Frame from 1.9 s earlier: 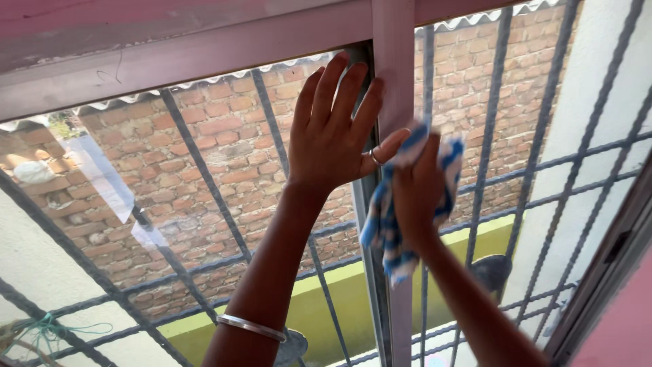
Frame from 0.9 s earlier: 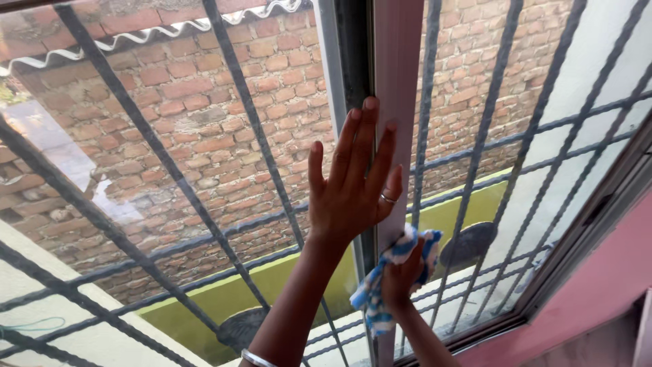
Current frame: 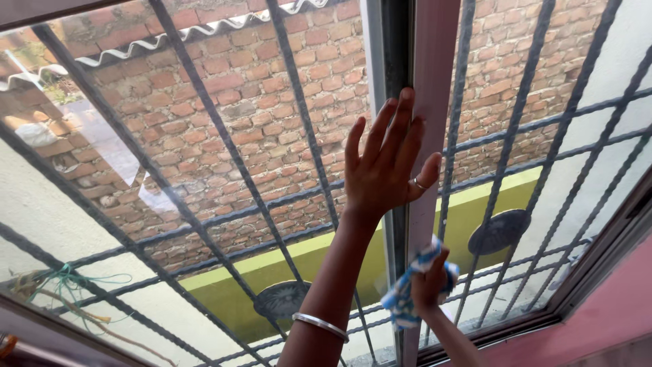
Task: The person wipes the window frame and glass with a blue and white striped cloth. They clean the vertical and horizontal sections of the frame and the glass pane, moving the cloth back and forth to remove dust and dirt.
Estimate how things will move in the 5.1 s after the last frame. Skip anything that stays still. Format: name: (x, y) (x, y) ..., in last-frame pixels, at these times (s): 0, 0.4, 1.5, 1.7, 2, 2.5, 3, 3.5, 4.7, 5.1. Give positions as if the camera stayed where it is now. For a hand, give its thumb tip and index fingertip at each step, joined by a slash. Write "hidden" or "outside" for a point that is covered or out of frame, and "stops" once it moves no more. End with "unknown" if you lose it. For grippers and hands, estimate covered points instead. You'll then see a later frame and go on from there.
blue and white striped cloth: (416, 283) (419, 215) (439, 155) (441, 149) (444, 40) (424, 146) (424, 163) (425, 166) (431, 268) (433, 218)
left hand: (433, 151)/(414, 122) (437, 157)/(415, 122) (413, 98)/(392, 62) (413, 93)/(393, 59) (401, 103)/(392, 71) (398, 106)/(390, 79) (397, 107)/(390, 82) (404, 121)/(396, 95) (422, 185)/(413, 167) (431, 217)/(411, 183)
right hand: (422, 254)/(434, 242) (432, 182)/(446, 170) (435, 101)/(472, 67) (424, 100)/(475, 59) (409, 19)/outside (405, 108)/(467, 59) (408, 135)/(464, 102) (408, 136)/(461, 103) (411, 253)/(452, 224) (420, 212)/(459, 177)

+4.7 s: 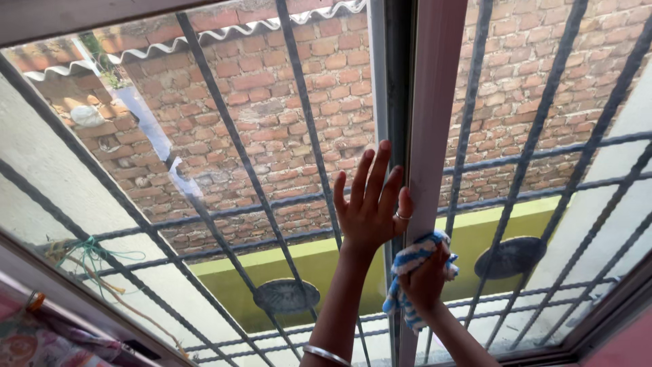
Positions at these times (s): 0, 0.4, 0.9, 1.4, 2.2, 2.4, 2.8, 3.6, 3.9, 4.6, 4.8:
blue and white striped cloth: (416, 273) (418, 224) (415, 280) (426, 285) (408, 261) (408, 274) (417, 248) (416, 267) (417, 261) (417, 259) (417, 232)
left hand: (402, 189)/(396, 172) (408, 220)/(393, 186) (422, 226)/(403, 190) (437, 285)/(417, 244) (415, 284)/(402, 265) (413, 284)/(402, 269) (406, 257)/(401, 249) (400, 282)/(397, 266) (395, 276)/(395, 264) (397, 266)/(395, 258) (395, 251)/(391, 242)
right hand: (399, 257)/(441, 233) (407, 217)/(447, 187) (405, 262)/(439, 240) (405, 274)/(432, 248) (405, 261)/(430, 237) (405, 271)/(426, 247) (419, 257)/(424, 246) (417, 276)/(420, 278) (417, 271)/(417, 269) (417, 265)/(419, 263) (419, 244)/(422, 245)

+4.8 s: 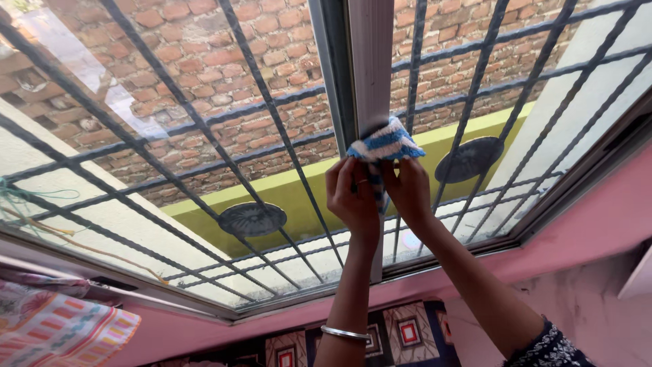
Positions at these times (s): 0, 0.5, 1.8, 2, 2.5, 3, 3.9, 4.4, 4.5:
blue and white striped cloth: (384, 150) (389, 210) (384, 138) (384, 85) (383, 0) outside outside (382, 53) (382, 19)
left hand: (359, 171)/(354, 161) (367, 219)/(368, 210) (359, 146)/(355, 133) (355, 112)/(350, 93) (355, 28)/outside (376, 45)/outside outside (385, 85)/(341, 54) (386, 65)/(341, 28)
right hand: (387, 164)/(390, 164) (392, 219)/(392, 213) (393, 142)/(393, 145) (394, 109)/(392, 109) (394, 34)/(391, 39) (392, 5)/(387, 10) outside (388, 67)/(389, 59) (393, 44)/(394, 30)

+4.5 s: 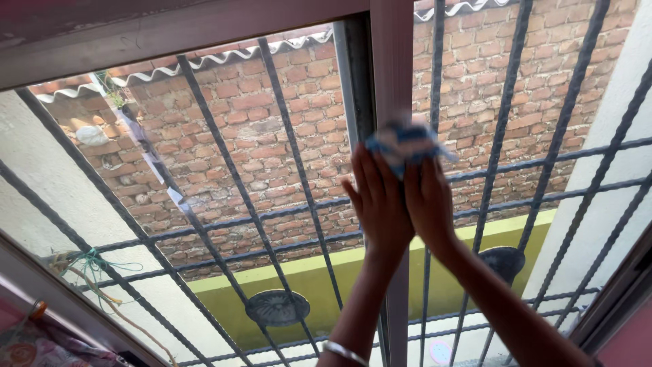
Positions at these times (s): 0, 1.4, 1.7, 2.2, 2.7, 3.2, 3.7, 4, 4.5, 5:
blue and white striped cloth: (405, 146) (417, 208) (422, 264) (413, 252) (416, 309) (415, 280) (410, 320) (415, 279) (411, 322) (410, 273)
left hand: (411, 179)/(373, 153) (411, 225)/(385, 217) (418, 280)/(398, 271) (404, 277)/(388, 265) (403, 326)/(394, 306) (393, 303)/(385, 288) (390, 324)/(387, 319) (389, 297)/(384, 283) (391, 327)/(388, 323) (384, 284)/(382, 275)
right hand: (415, 163)/(415, 151) (391, 248)/(401, 239) (394, 283)/(404, 263) (414, 268)/(414, 259) (418, 313)/(414, 309) (417, 290)/(414, 293) (417, 324)/(420, 328) (419, 291)/(416, 288) (415, 325)/(418, 331) (411, 285)/(408, 280)

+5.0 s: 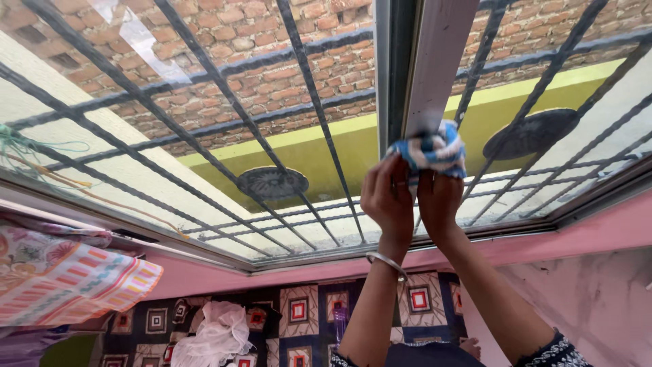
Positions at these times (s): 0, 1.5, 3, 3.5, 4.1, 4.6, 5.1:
blue and white striped cloth: (430, 155) (445, 94) outside outside outside outside (439, 137)
left hand: (398, 169)/(396, 158) (411, 113)/(400, 95) outside outside (414, 36)/outside outside (414, 158)/(405, 140)
right hand: (427, 168)/(425, 162) (410, 108)/(421, 90) outside outside (426, 34)/(431, 5) outside (421, 150)/(422, 138)

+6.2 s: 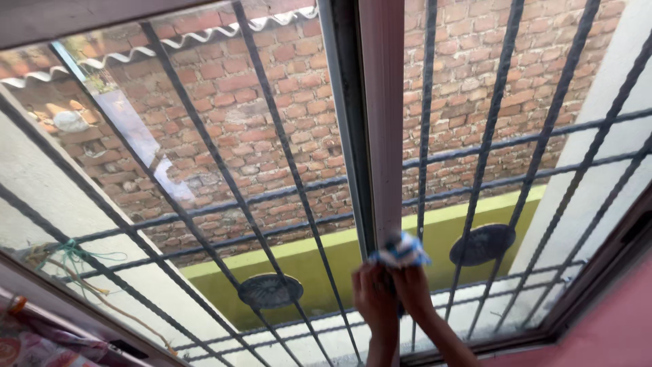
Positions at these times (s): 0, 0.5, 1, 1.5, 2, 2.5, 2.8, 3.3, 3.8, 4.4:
blue and white striped cloth: (399, 255) (409, 264) (401, 212) (404, 232) (384, 85) (367, 32) (307, 50) (335, 39) (324, 47) (347, 13)
left hand: (381, 271)/(377, 264) (390, 280)/(387, 275) (378, 235)/(374, 229) (381, 252)/(378, 250) (326, 153)/(328, 151) (253, 91)/(246, 80) (249, 99)/(235, 80) (261, 105)/(234, 80) (261, 110)/(217, 81) (138, 82)/(118, 65)
right hand: (393, 267)/(396, 256) (401, 276)/(400, 265) (392, 228)/(393, 217) (396, 244)/(398, 233) (364, 90)/(387, 59) (323, 18)/outside (263, 54)/outside (280, 59)/outside (294, 79)/(279, 2) (308, 49)/outside

